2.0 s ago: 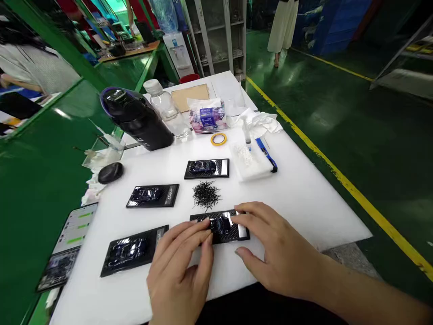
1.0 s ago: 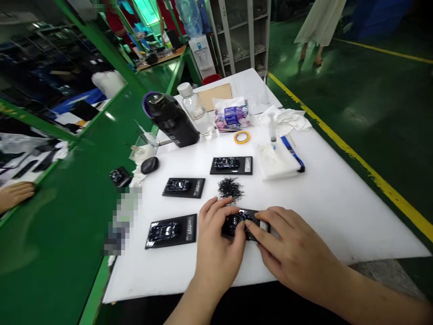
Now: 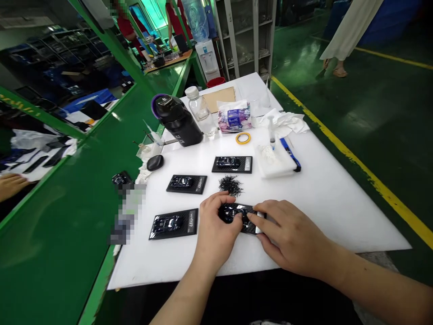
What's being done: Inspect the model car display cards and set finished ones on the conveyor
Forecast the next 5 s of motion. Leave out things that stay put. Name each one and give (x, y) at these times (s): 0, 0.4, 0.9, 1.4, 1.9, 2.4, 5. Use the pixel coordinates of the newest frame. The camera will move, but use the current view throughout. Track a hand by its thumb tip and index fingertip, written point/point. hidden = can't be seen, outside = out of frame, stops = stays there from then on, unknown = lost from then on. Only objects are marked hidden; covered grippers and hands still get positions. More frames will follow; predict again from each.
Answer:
black model car display card: (239, 218) (237, 219) (240, 222) (240, 220) (237, 220) (237, 219) (209, 179)
clear glue syringe: (272, 135) (272, 135) (272, 135) (272, 135) (272, 135) (272, 135) (280, 116)
left hand: (234, 214)/(233, 203) (235, 214)/(233, 205) (233, 225)/(238, 213) (239, 234)/(247, 223) (227, 222)/(235, 215) (230, 231)/(240, 207) (221, 191)/(212, 147)
right hand: (261, 232)/(247, 218) (257, 237)/(244, 220) (255, 236)/(243, 224) (259, 233)/(243, 221) (259, 234)/(242, 220) (259, 235)/(243, 220) (273, 120)/(269, 107)

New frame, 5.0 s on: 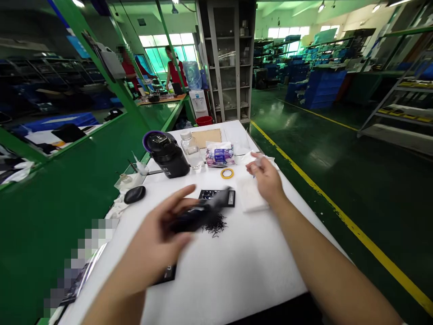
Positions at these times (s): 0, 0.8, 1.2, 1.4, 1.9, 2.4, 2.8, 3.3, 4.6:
black model car display card: (202, 214) (232, 216) (231, 217) (231, 217) (232, 217) (236, 219) (237, 254) (237, 254) (213, 239)
clear glue syringe: (258, 162) (269, 189) (266, 190) (265, 190) (265, 190) (256, 180) (247, 176) stops
left hand: (210, 226)/(207, 186) (233, 231)/(229, 195) (232, 229)/(227, 198) (233, 229)/(227, 198) (232, 229)/(228, 198) (231, 232)/(230, 204) (224, 266)/(238, 236) (212, 231)/(219, 237) (206, 208)/(212, 203)
right hand: (254, 165)/(250, 154) (271, 165)/(276, 198) (266, 169)/(274, 199) (265, 168)/(274, 199) (266, 163)/(273, 199) (254, 178)/(253, 185) (239, 175)/(243, 174) (235, 269)/(239, 237) (219, 211)/(217, 210)

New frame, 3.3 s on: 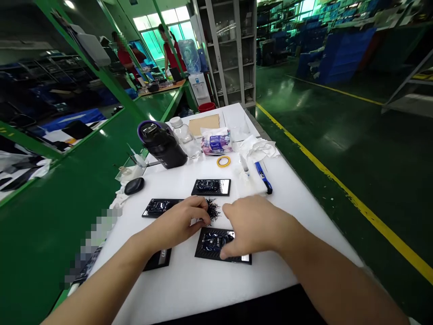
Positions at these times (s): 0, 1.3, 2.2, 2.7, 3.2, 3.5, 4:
black model car display card: (223, 246) (200, 233) stops
tiny black plastic part: hidden (199, 198) (207, 200) stops
left hand: (203, 220)/(210, 227) (192, 198)/(198, 193) (203, 201)/(206, 189) (205, 201)/(207, 197) (205, 196)/(206, 202) (206, 198)/(205, 206) (206, 194)/(206, 204)
right hand: (221, 260)/(230, 227) (206, 202)/(205, 200) (213, 203)/(209, 206) (211, 199)/(209, 203) stops

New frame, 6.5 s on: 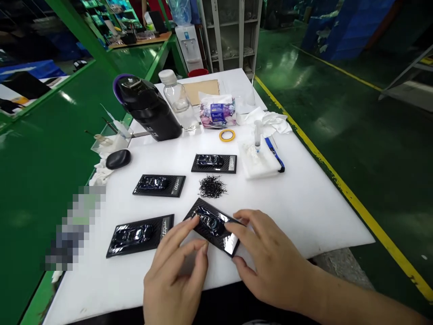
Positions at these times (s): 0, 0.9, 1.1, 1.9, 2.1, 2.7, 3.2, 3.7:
left hand: (201, 246)/(208, 245) (213, 230)/(211, 230) (213, 229)/(205, 220) (214, 225)/(201, 222) (210, 234)/(207, 225) (205, 247)/(221, 239) (213, 226)/(209, 212) (214, 226)/(204, 206)
right hand: (241, 255)/(225, 228) (238, 254)/(221, 231) stops

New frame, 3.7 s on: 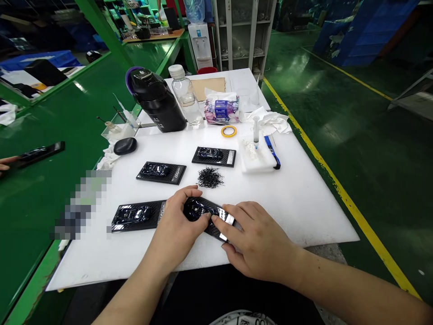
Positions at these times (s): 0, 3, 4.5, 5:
black model car display card: (210, 216) (206, 217) outside hidden
black model car display card: (41, 153) (41, 153) (41, 153) (139, 167)
clear glue syringe: (256, 132) (256, 132) hidden (270, 119)
left hand: (208, 212)/(200, 193) (199, 227)/(208, 195) outside unknown
right hand: (227, 244)/(213, 219) (393, 218)/(426, 254) (245, 138)/(248, 116) (267, 108)/(267, 110)

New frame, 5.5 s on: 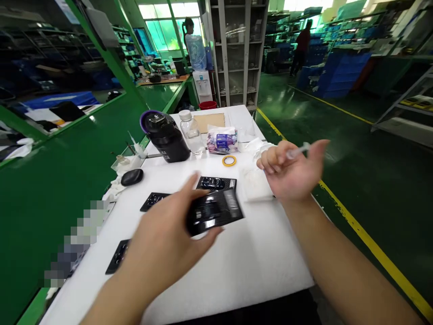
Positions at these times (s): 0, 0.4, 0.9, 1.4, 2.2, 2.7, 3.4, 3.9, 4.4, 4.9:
black model car display card: (212, 212) (228, 202) (223, 205) (226, 207) (222, 215) (172, 177) stops
clear glue syringe: (288, 155) (273, 180) (261, 182) (263, 181) (234, 204) (252, 156) (256, 161) stops
tiny black plastic part: hidden hidden hidden hidden hidden hidden hidden (204, 202) (204, 206) (205, 212)
left hand: (210, 223)/(196, 174) (234, 220)/(222, 177) (232, 217)/(221, 178) (233, 218)/(222, 180) (219, 219)/(220, 183) (180, 180)/(175, 160) (197, 209)/(195, 214) (199, 205)/(205, 204) (201, 206)/(202, 203) (202, 210)/(201, 218)
right hand: (321, 133)/(280, 164) (315, 145)/(282, 196) (295, 149)/(272, 196) (299, 149)/(274, 196) (226, 237)/(235, 221) (244, 153)/(248, 157) (217, 200)/(217, 206) (203, 205)/(204, 210) (207, 208)/(210, 212) (210, 213)/(210, 221)

